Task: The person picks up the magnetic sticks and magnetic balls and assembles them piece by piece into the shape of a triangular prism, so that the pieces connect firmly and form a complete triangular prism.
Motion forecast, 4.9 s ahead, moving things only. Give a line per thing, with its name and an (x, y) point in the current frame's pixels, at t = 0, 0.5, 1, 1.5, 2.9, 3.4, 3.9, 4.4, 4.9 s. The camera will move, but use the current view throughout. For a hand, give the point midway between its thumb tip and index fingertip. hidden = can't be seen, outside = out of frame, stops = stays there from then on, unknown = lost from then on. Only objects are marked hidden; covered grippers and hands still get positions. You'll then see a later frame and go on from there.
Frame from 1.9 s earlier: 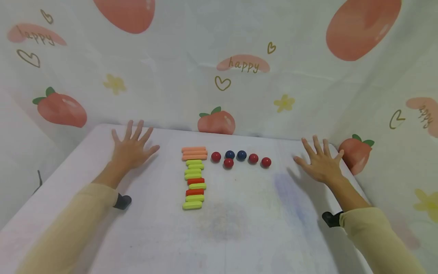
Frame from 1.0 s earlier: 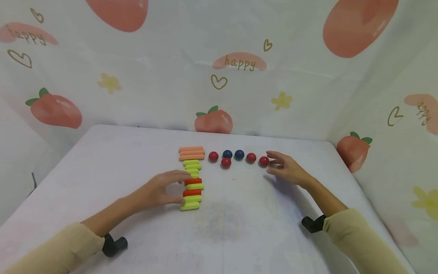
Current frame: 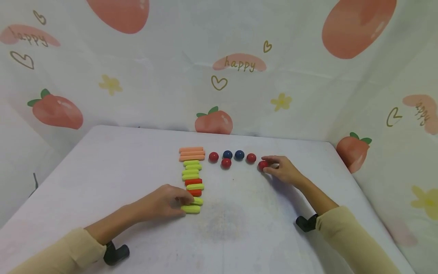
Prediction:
red magnetic ball: (263, 165) (261, 177) (251, 184) (247, 185) (254, 181) (255, 182) (255, 185) (255, 188) (254, 191)
red magnetic ball: (226, 163) (226, 163) (226, 163) (226, 163) (227, 171) (229, 176) stops
yellow magnetic stick: (191, 209) (205, 199) (227, 184) (234, 183) (241, 178) (242, 179) (243, 180) stops
left hand: (188, 211) (201, 199) (223, 183) (231, 181) (229, 169) (230, 174) (214, 179) (193, 200) (203, 201)
right hand: (261, 165) (260, 178) (249, 186) (244, 186) (252, 182) (252, 183) (254, 186) (254, 190) (251, 194)

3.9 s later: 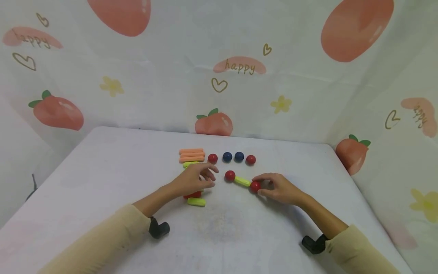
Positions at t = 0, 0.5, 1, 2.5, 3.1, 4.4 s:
red magnetic ball: (255, 186) (255, 189) (253, 192) stops
yellow magnetic stick: (196, 202) (197, 202) (203, 203) (238, 196) stops
red magnetic stick: (194, 195) (194, 195) hidden (194, 195) (195, 197) (227, 182)
left hand: (214, 180) (193, 201) (203, 202) (191, 192) (194, 199) (221, 174)
right hand: (254, 187) (253, 191) (251, 195) stops

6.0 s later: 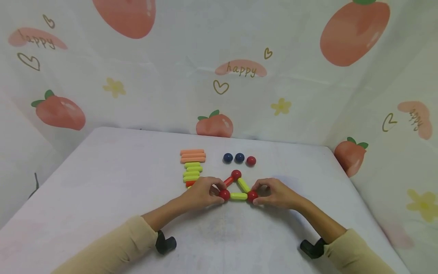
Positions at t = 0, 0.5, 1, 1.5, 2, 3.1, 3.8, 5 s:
yellow magnetic stick: hidden hidden hidden hidden hidden (198, 196) (220, 179) (239, 166)
left hand: (224, 197) (224, 198) (224, 198) (225, 198) (224, 197) (197, 196) (218, 177) (210, 169)
right hand: (251, 200) (237, 177) (235, 175) (235, 176) (241, 181) (247, 194) stops

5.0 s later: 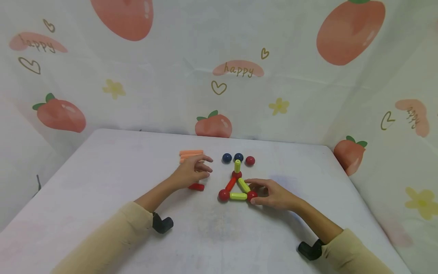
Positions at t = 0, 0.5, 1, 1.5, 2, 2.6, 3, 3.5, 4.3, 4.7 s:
red magnetic stick: (196, 186) (195, 187) (205, 182) (224, 186) stops
blue magnetic ball: (227, 158) (227, 158) (227, 158) (227, 158) (227, 158) (227, 158) (227, 154) (226, 167) (228, 180) (228, 180)
left hand: (209, 169) (196, 186) (206, 182) (225, 184) (221, 160) (227, 158) (226, 154) (225, 167) (224, 160) (230, 154)

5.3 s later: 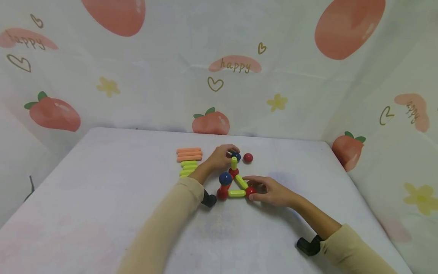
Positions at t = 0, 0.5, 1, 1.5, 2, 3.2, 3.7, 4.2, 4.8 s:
blue magnetic ball: (236, 156) (233, 144) (235, 155) stops
long orange magnetic stick: (189, 158) (189, 158) (189, 158) (189, 159) (190, 159) (204, 154) (223, 168) (230, 169) (230, 167)
left hand: (236, 156) (231, 142) (235, 154) (212, 157) (181, 156) (200, 155) (225, 175) (229, 172) (219, 169)

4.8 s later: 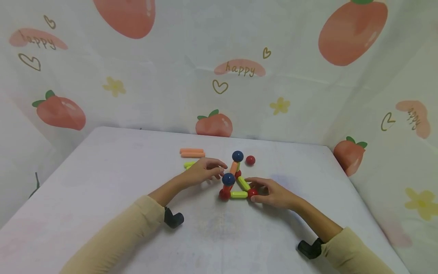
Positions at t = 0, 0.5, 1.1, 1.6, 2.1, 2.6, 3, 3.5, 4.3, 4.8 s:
red magnetic ball: (252, 194) (252, 194) (252, 194) (253, 194) (252, 194) (252, 194) (251, 194) (236, 195) (232, 194) (232, 194)
red magnetic ball: (224, 195) (224, 195) (224, 195) (224, 195) (224, 195) (224, 195) (225, 191) (218, 175) stops
yellow magnetic stick: (239, 195) (239, 195) (239, 195) (239, 195) (239, 195) (239, 195) (238, 194) (226, 185) stops
red magnetic stick: (227, 187) (227, 187) (227, 187) (227, 187) (227, 187) (227, 187) (226, 186) (219, 169) (219, 165) (219, 165)
blue magnetic ball: (228, 179) (228, 179) (228, 179) (228, 179) (228, 179) (228, 179) (228, 176) (220, 160) stops
blue magnetic ball: (237, 156) (237, 156) (237, 156) (237, 156) (237, 156) (237, 156) (239, 155) (246, 155) stops
yellow magnetic stick: (192, 178) (192, 178) (194, 180) (216, 163) (233, 167) (234, 166) (234, 165) (234, 157) stops
left hand: (222, 170) (191, 165) (191, 181) (214, 160) (230, 164) (222, 175) (229, 187) (219, 171) (193, 164) (187, 173)
right hand: (246, 191) (247, 191) (246, 191) (246, 191) (246, 191) (246, 191) (246, 191) (246, 176) (242, 173) (241, 174)

